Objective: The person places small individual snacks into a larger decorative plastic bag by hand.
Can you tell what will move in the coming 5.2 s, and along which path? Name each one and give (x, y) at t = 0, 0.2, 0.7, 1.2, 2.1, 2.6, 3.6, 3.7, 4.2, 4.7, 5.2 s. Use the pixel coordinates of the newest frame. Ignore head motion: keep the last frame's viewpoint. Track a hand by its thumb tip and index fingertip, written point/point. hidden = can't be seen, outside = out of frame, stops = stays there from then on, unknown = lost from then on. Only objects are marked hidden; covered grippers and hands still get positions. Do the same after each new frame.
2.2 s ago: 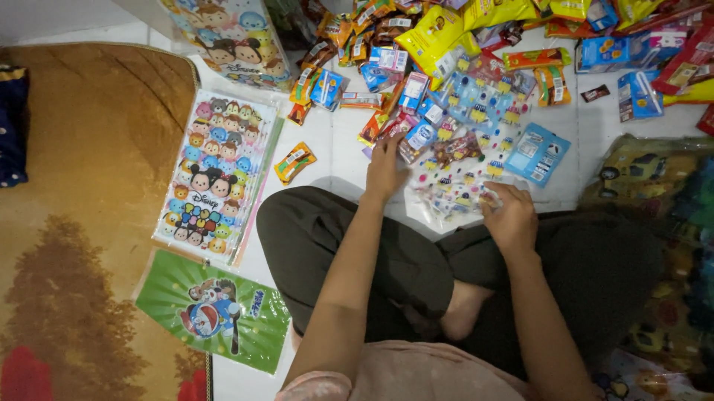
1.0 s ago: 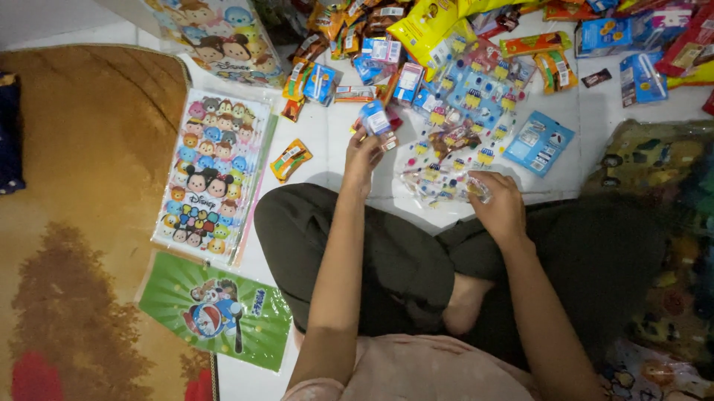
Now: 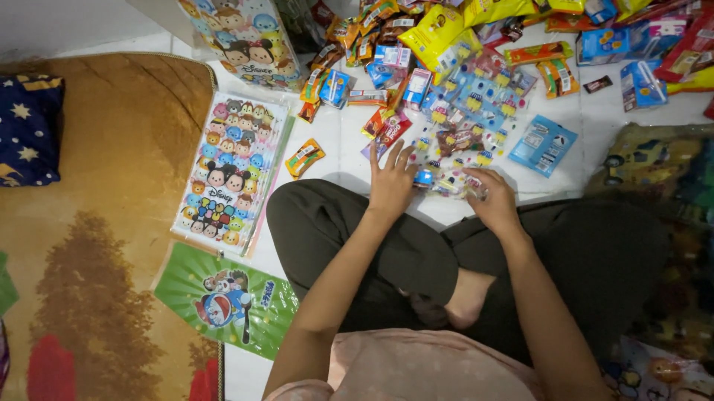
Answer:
clear patterned plastic gift bag: (469, 125) (469, 125) (465, 119) (462, 108) (456, 117) (455, 123) (452, 99) (451, 90) (435, 105) (443, 112) (437, 114)
small blue and white milk carton: (423, 178) (429, 173) (425, 174) (423, 176) (423, 179) (429, 181) (426, 194) (425, 191) stops
small orange snack packet: (558, 78) (558, 78) (558, 78) (555, 69) (447, 173) (451, 182) (451, 176) stops
long orange wafer bar: (538, 53) (538, 53) (538, 53) (538, 53) (538, 53) (538, 53) (530, 58) (528, 60) (518, 126) (448, 179) (444, 181)
brown chocolate snack packet: (459, 141) (460, 143) (459, 138) (456, 136) (452, 137) (453, 139) (455, 125) (453, 119) (447, 124) (445, 130) (442, 131)
left hand: (414, 183)/(416, 168) (422, 188)/(422, 164) (422, 187)/(417, 166) (421, 184)/(425, 164) (415, 188)/(419, 168) (419, 190)/(424, 172) (423, 193)/(439, 166) (429, 189)/(439, 162) (417, 158)/(419, 146) (412, 157)/(411, 148) (404, 146)/(407, 142)
right hand: (468, 198)/(463, 171) (469, 187)/(468, 164) (513, 145)/(518, 125) (531, 107)/(542, 85) (463, 185)/(450, 173) (455, 193)/(451, 187) (538, 69)/(533, 50) (539, 66)/(535, 52) (513, 129)/(529, 115) (454, 182)/(453, 167) (535, 95)/(540, 79)

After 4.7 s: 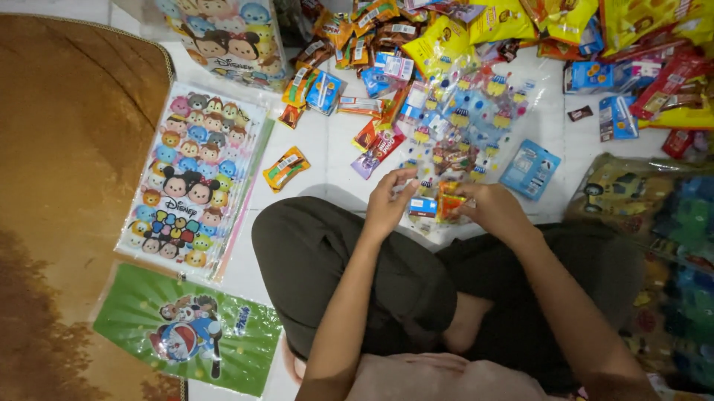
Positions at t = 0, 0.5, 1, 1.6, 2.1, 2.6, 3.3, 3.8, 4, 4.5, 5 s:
clear patterned plastic gift bag: (460, 139) (453, 141) (456, 131) (453, 152) (450, 152) (449, 145) (483, 134) (483, 134) (483, 134) (486, 143) (503, 153)
long orange wafer bar: (451, 204) (446, 204) (446, 204) (446, 204) (446, 204) hidden hidden hidden hidden (458, 188) hidden
red and purple cookie packet: (491, 87) (491, 87) (515, 88) (500, 166) (463, 198) (449, 208) (464, 197) (464, 197) (464, 197) (466, 200) (475, 211)
small pink candy: (380, 125) (380, 125) (380, 125) (380, 125) (380, 125) (380, 125) (431, 147) (468, 201) (461, 185) (468, 220) hidden
small dark brown candy packet: (580, 114) (580, 114) (580, 114) (580, 114) (580, 114) (580, 114) (580, 114) (575, 128) (516, 140) hidden hidden
brown chocolate snack packet: (454, 155) (451, 155) (455, 151) (450, 163) (448, 162) (451, 162) (471, 155) (471, 155) (471, 155) (466, 161) (456, 162)
left hand: (419, 181)/(416, 171) (411, 168)/(410, 163) (418, 165)/(415, 160) (412, 173)/(413, 170) (410, 178)/(409, 171) (399, 167)/(399, 155) (429, 159)/(430, 148) (466, 207)/(472, 202) (454, 189)/(460, 185) (470, 215)/(470, 212) (480, 213)/(480, 207)
right hand: (457, 207)/(455, 191) (525, 117)/(531, 101) (513, 119)/(527, 113) (521, 171)/(522, 152) (461, 196)/(461, 183) (463, 206)/(454, 179) (570, 144)/(583, 119) (571, 125)/(571, 120) (514, 148)/(515, 146) (471, 216)/(473, 216) (476, 225)/(481, 211)

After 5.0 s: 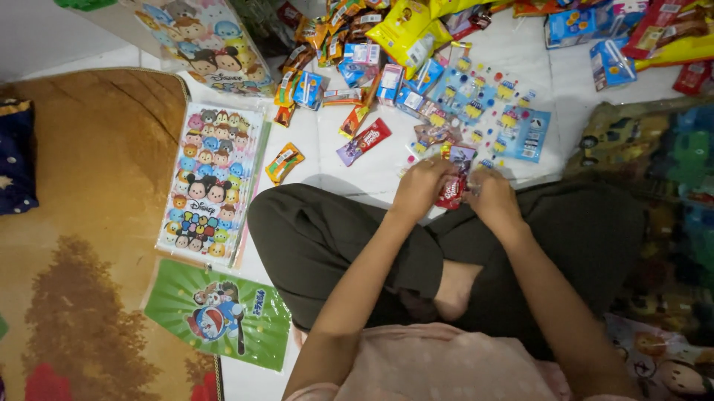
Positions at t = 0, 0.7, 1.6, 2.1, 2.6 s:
clear patterned plastic gift bag: (474, 117) (480, 121) (459, 122) (444, 126) (441, 131)
small blue and white milk carton: hidden hidden (418, 196) (405, 181) (405, 183)
red and purple cookie packet: (455, 178) (455, 181) (448, 188) (439, 198) (441, 194)
left hand: (454, 177)/(453, 171) (452, 170)/(446, 150) (412, 210)/(420, 184) (404, 196)/(399, 174) (385, 191)/(391, 176)
right hand: (465, 194)/(470, 180) (455, 198)/(462, 169) (458, 189)/(449, 165) (456, 186)/(437, 179) (462, 188)/(451, 176)

